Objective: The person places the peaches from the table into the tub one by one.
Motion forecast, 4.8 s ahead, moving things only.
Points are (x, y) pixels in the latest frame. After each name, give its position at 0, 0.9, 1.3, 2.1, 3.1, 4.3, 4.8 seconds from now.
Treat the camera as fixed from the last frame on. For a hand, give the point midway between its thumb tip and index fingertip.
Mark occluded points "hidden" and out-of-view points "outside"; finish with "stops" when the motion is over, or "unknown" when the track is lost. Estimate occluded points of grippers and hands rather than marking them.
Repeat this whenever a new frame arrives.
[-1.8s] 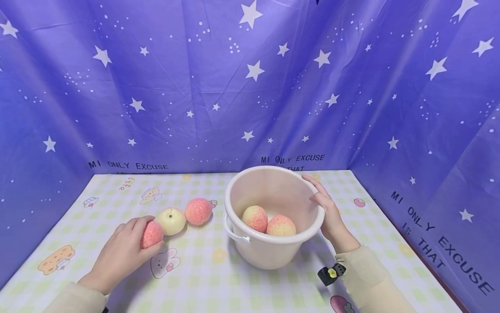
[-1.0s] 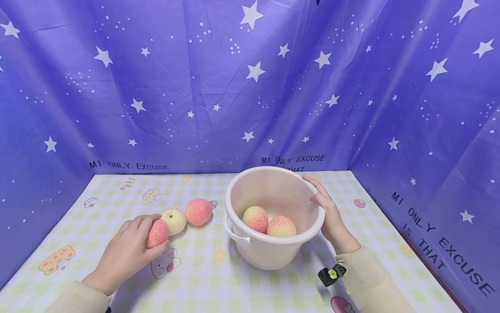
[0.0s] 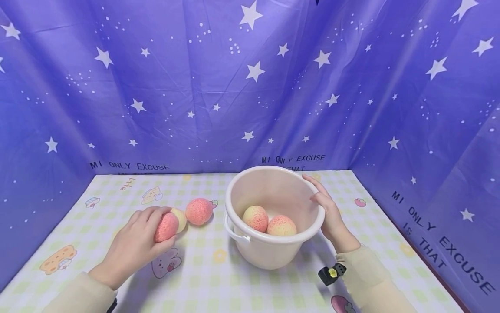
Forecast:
pink and yellow peach: (165, 227) (172, 221) (175, 213) (184, 206) (198, 198) (216, 188) (223, 186)
left hand: (177, 225) (185, 218) (187, 210) (197, 203) (212, 195) (230, 185) (237, 183)

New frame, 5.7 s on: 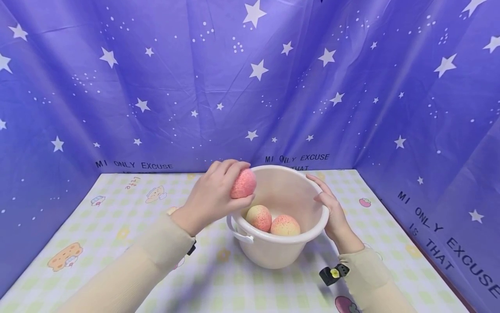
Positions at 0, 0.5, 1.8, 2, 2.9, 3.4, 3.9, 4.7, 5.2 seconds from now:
pink and yellow peach: (242, 183) (251, 185) (270, 190) (271, 192) (275, 196) (275, 222) (287, 227) stops
left hand: (256, 181) (264, 182) (283, 189) (285, 191) (289, 195) (288, 193) (280, 187) (260, 178) (248, 174)

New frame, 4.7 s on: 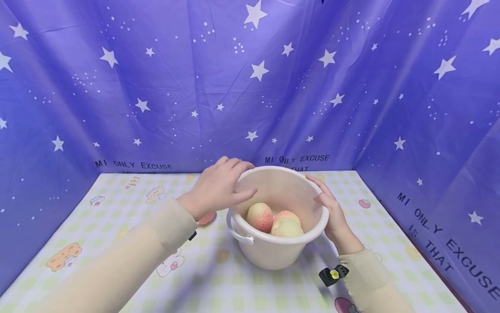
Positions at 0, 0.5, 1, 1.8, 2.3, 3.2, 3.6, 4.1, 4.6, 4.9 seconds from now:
left hand: (260, 179) (248, 175) (232, 173) (211, 178) (206, 186) (197, 195) (193, 200) (193, 202) (192, 206) (192, 209)

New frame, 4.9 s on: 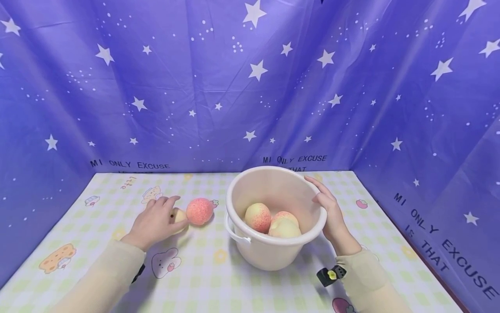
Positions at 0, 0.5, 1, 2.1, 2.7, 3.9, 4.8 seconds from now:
pale yellow peach with pink blush: (177, 219) (178, 219) (178, 220) (177, 220) (179, 212) (191, 203) (198, 195)
left hand: (189, 210) (191, 215) (189, 219) (188, 220) (188, 212) (201, 202) (209, 192)

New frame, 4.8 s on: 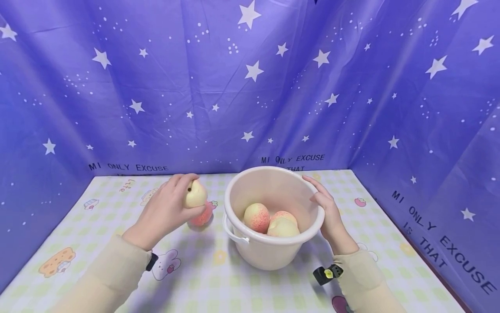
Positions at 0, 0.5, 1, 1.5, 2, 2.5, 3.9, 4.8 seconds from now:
pale yellow peach with pink blush: (194, 195) (200, 189) (207, 185) (217, 181) (227, 180) (237, 181) (260, 184) (266, 192)
left hand: (207, 193) (212, 187) (220, 184) (230, 180) (243, 179) (252, 180) (275, 184) (280, 191)

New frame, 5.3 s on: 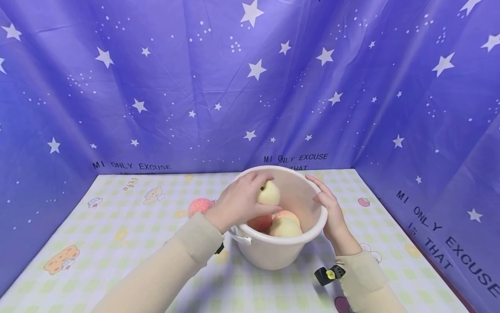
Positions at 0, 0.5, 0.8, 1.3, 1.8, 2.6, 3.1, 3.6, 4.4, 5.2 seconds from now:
pale yellow peach with pink blush: (268, 194) (252, 218) stops
left hand: (283, 193) (281, 188) (276, 183) (257, 172) (241, 173) (222, 176) (217, 183) (217, 194) (218, 206) (219, 210)

